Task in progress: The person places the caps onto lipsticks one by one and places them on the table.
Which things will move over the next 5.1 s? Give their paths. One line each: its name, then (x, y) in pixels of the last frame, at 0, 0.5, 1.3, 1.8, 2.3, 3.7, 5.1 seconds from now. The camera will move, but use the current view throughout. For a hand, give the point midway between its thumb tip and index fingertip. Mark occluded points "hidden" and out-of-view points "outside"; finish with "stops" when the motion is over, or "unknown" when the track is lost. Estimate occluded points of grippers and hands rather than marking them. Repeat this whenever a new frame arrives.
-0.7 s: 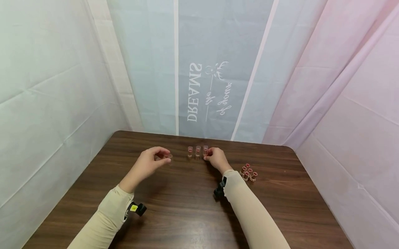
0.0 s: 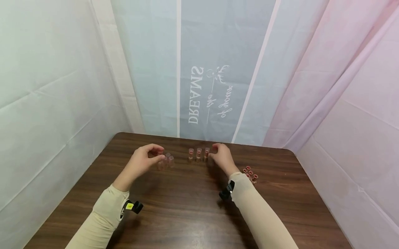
rose-gold lipstick tube: (255, 178) (255, 178) (255, 178) (255, 178) (255, 178) (254, 179) (213, 155)
clear plastic lipstick cap: hidden hidden hidden (161, 162) (161, 161) (177, 159) (182, 163)
left hand: (166, 155) (174, 160) (170, 155) (162, 162) (162, 166) (179, 164) (186, 168)
right hand: (214, 151) (224, 156) (224, 164) (240, 156) (248, 153) (257, 185) (214, 163)

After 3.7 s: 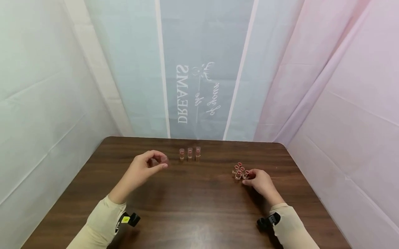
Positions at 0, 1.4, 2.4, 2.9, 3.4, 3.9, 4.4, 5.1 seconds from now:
rose-gold lipstick tube: (246, 174) (202, 153) (191, 166) (188, 168) (190, 168) (191, 167) stops
clear plastic lipstick cap: (165, 160) (171, 163) (175, 164) (183, 152) (188, 155) (191, 159) stops
left hand: (168, 164) (176, 168) (180, 169) (188, 158) (193, 160) (194, 164) (194, 164) (191, 169)
right hand: (249, 180) (204, 161) (192, 172) (190, 175) (191, 173) stops

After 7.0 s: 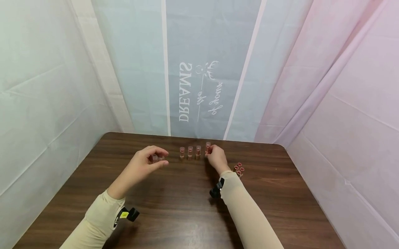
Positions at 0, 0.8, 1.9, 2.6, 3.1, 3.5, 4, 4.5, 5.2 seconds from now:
left hand: (170, 161) (164, 157) (163, 156) (151, 150) (151, 156) (152, 158) (149, 156) (149, 152) (153, 151)
right hand: (210, 154) (210, 153) (226, 153) (231, 154) (240, 151) (247, 150) (251, 161) (247, 171) (240, 180)

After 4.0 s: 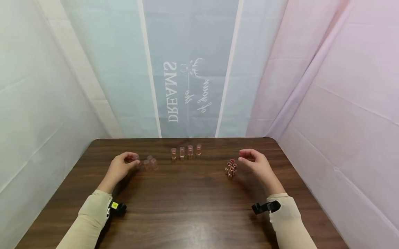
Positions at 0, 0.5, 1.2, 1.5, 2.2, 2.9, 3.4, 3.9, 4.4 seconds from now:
rose-gold lipstick tube: (230, 173) (230, 173) (231, 173) (231, 173) (248, 162) (221, 141) (195, 157) (187, 165) (185, 167)
clear plastic lipstick cap: (136, 158) (136, 154) (139, 153) (141, 153) (143, 153) (150, 156) (158, 160) (161, 161) (168, 155)
left hand: (139, 160) (139, 156) (143, 155) (145, 155) (148, 155) (156, 159) (163, 164) (167, 165) (174, 158)
right hand: (243, 156) (240, 167) (233, 176) (233, 177) (249, 165) (223, 147) (198, 164) (190, 173) (188, 174)

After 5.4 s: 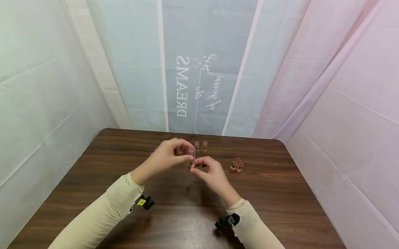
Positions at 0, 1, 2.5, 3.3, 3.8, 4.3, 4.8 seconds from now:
rose-gold lipstick tube: (192, 164) (192, 164) (194, 161) (180, 156) (179, 159) stops
clear plastic lipstick cap: (191, 152) (192, 156) (197, 155) (180, 149) (179, 154) stops
left hand: (195, 156) (195, 161) (168, 157) (152, 151) (152, 155) (154, 156) (155, 156)
right hand: (194, 169) (193, 168) (194, 167) (181, 160) (181, 163) (181, 164) (190, 160)

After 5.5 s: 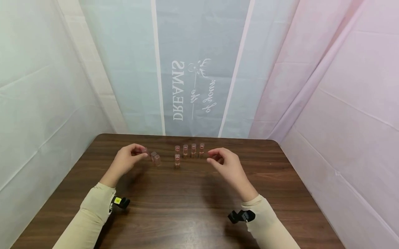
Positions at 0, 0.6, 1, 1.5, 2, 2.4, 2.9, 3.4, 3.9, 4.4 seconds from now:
rose-gold lipstick tube: (236, 168) (236, 168) (236, 168) (236, 168) (238, 166) (241, 156) (216, 155) (199, 156) (189, 164) (188, 166)
clear plastic lipstick cap: (147, 151) (156, 153) (163, 157) (163, 158) (163, 158) (163, 157) (167, 161) (169, 162) (171, 162) (176, 153)
left hand: (147, 153) (160, 156) (166, 162) (166, 162) (166, 163) (167, 162) (171, 166) (173, 167) (175, 167) (180, 157)
right hand: (211, 158) (231, 159) (240, 165) (239, 174) (241, 171) (241, 160) (215, 161) (199, 164) (190, 173) (188, 174)

